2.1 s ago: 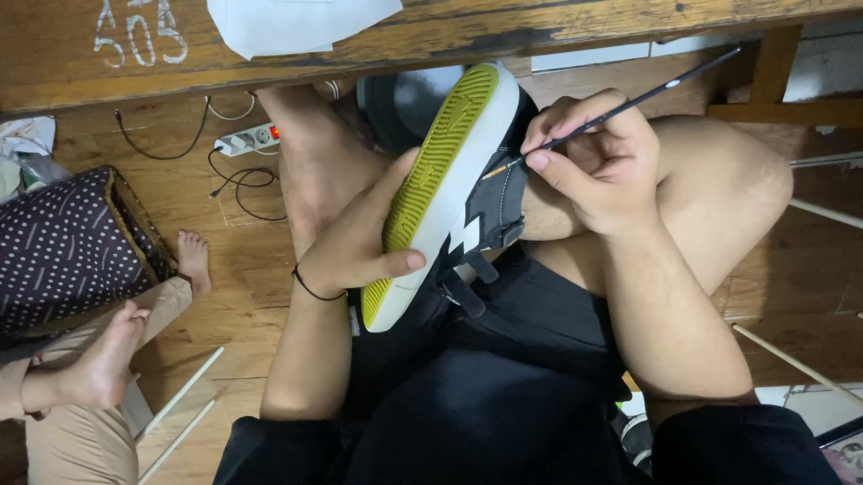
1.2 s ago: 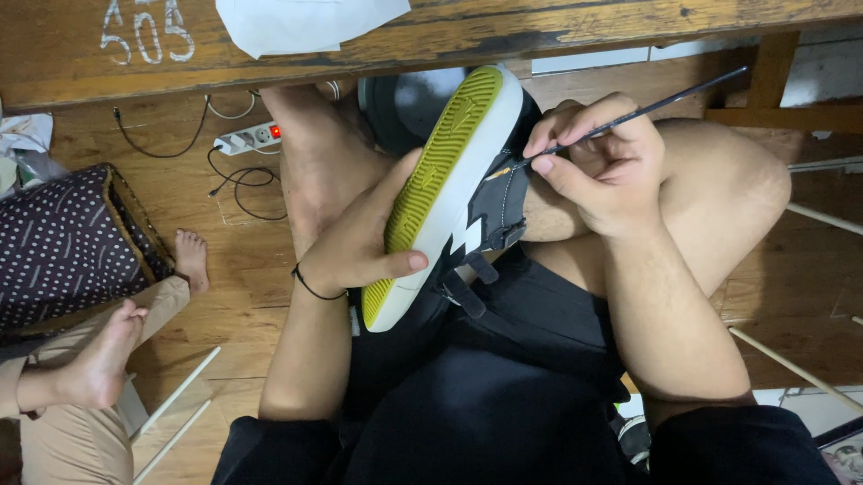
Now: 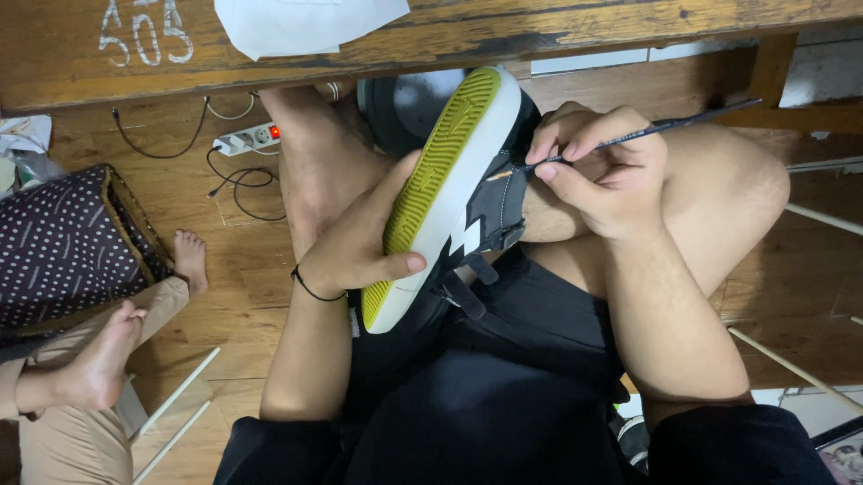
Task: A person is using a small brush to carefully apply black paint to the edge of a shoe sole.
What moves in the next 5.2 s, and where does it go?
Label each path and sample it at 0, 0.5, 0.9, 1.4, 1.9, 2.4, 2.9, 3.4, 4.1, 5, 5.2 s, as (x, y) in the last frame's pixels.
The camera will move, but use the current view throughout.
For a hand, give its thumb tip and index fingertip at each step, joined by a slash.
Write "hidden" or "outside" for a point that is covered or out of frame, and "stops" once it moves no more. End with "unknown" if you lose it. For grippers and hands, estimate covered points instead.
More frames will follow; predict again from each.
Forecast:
thin black paintbrush: (622, 139) (618, 142) (619, 145) (616, 149) (618, 149) (621, 146) (626, 145) (620, 150) (622, 135) (609, 118) (616, 122)
right hand: (539, 168)/(575, 159) (537, 173)/(572, 164) (540, 171)/(574, 162) (535, 181)/(568, 171) (534, 180)/(568, 170) (537, 177)/(571, 169) (539, 172)/(573, 165) (533, 181)/(568, 176) (539, 164)/(571, 154) (532, 153)/(560, 138) (537, 153)/(567, 138)

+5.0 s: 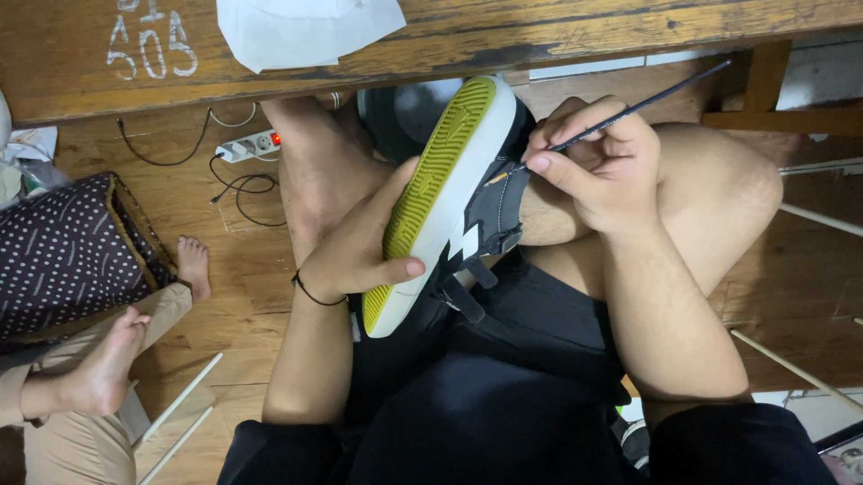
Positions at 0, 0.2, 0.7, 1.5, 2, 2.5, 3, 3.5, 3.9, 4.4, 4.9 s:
black sneaker with yellow and white sole: (442, 212) (442, 212) (443, 214) (438, 221) (414, 231) (373, 248) (413, 235) (413, 230) (418, 234) (412, 231) (407, 236)
thin black paintbrush: (605, 123) (612, 127) (615, 136) (679, 149) (641, 148) outside outside outside outside outside outside
left hand: (422, 271)/(421, 151) (423, 273)/(419, 152) (421, 275)/(418, 155) (427, 271)/(421, 154) (403, 266)/(398, 176) (354, 274)/(342, 213) (388, 263)/(394, 184) (388, 253)/(395, 183) (394, 254)/(398, 186) (389, 251)/(396, 182) (389, 257)/(397, 178)
right hand: (531, 157)/(558, 143) (535, 157)/(565, 143) (533, 163)/(563, 153) (625, 177)/(657, 159) (620, 170)/(645, 148) outside outside outside outside outside outside

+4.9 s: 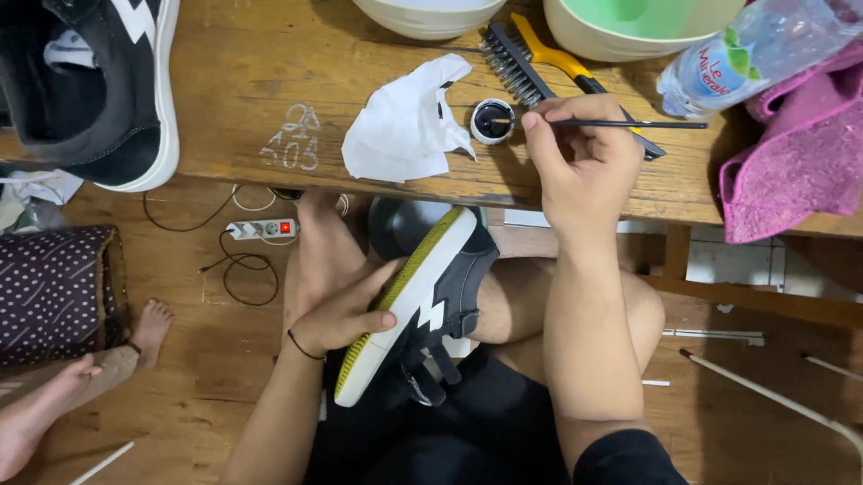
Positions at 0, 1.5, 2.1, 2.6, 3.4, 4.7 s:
thin black paintbrush: (599, 123) (552, 311) (545, 311) (549, 307) (548, 307) (544, 294)
right hand: (527, 112)/(546, 125) (512, 289)/(529, 296) (503, 287)/(538, 297) (505, 283)/(540, 294) (504, 283)/(534, 293) (512, 278)/(538, 288)

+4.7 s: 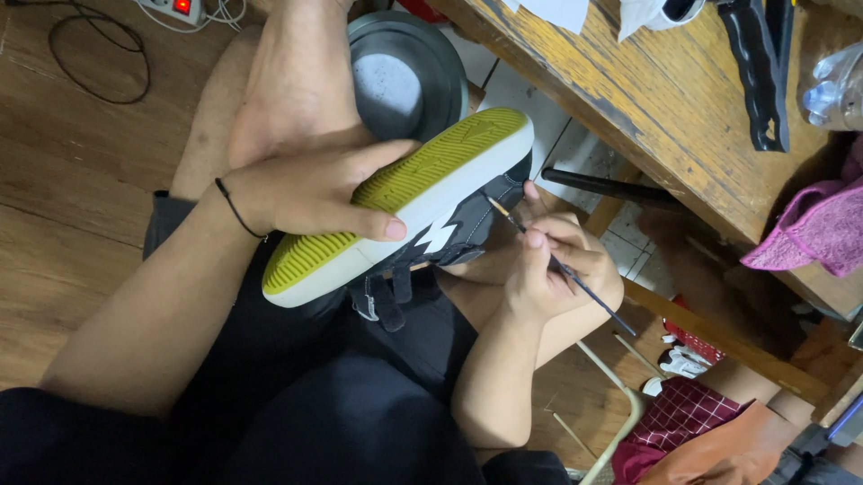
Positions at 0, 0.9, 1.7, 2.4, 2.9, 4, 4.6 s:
left hand: (398, 234)/(420, 161) (395, 234)/(418, 167) (394, 240)/(420, 174) (393, 241)/(420, 183) (395, 244)/(425, 179) (394, 241)/(419, 186) (394, 236)/(416, 188)

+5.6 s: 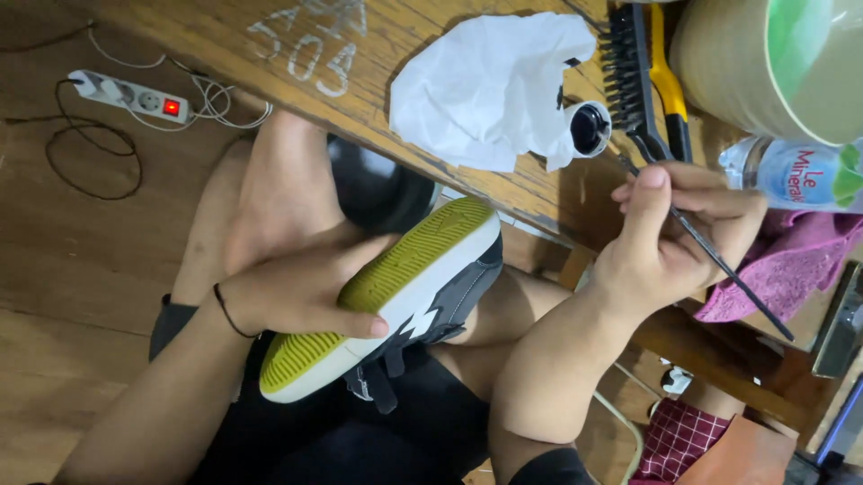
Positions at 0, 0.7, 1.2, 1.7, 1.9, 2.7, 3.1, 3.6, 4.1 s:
thin black paintbrush: (694, 234) (670, 222) (734, 298) (552, 317) (549, 322) (541, 316) (543, 317) (541, 315) (538, 325)
right hand: (662, 169)/(687, 203) (633, 165)/(665, 195) (734, 265)/(739, 287) (524, 299)/(544, 306) (520, 300)/(540, 309) (510, 292)/(527, 303) (510, 289)/(525, 302) (509, 289)/(524, 301) (503, 295)/(520, 310)

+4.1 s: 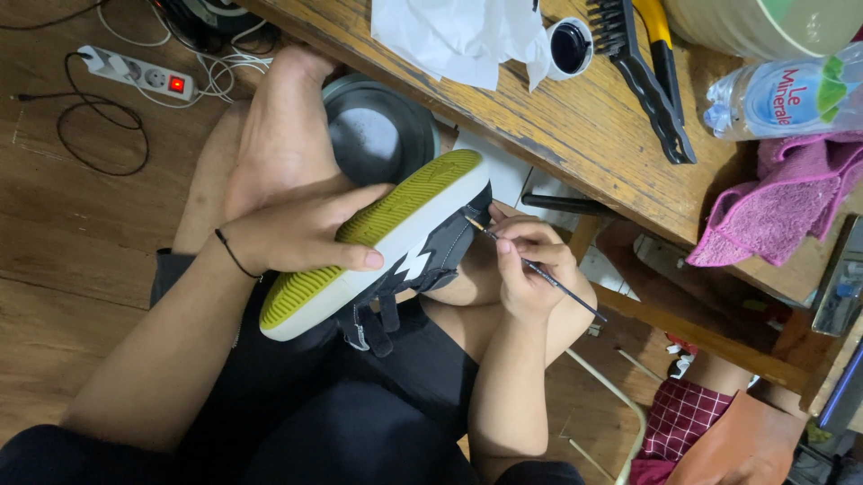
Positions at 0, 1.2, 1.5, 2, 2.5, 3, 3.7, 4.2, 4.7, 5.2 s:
black sneaker with yellow and white sole: (384, 255) (383, 255) (383, 254) (382, 255) (383, 253) (384, 255) (384, 255) (383, 253) (384, 248) (310, 259)
thin black paintbrush: (535, 268) (531, 272) (535, 270) (532, 271) (538, 257) (540, 249) (544, 241) (547, 241) (552, 243) (565, 349)
left hand: (377, 266)/(395, 188) (378, 269)/(396, 191) (376, 269)/(396, 190) (380, 268)/(394, 189) (376, 267)/(394, 186) (377, 268)/(396, 187) (376, 271)/(397, 189) (378, 266)/(396, 186) (380, 256)/(385, 184) (259, 234)/(285, 224)
right hand: (502, 240)/(518, 255) (499, 239)/(512, 256) (506, 241)/(517, 258) (500, 243)/(514, 261) (503, 241)/(528, 249) (504, 239)/(538, 243) (508, 230)/(541, 234) (521, 232)/(549, 240) (529, 233)/(551, 242) (549, 351)/(528, 330)

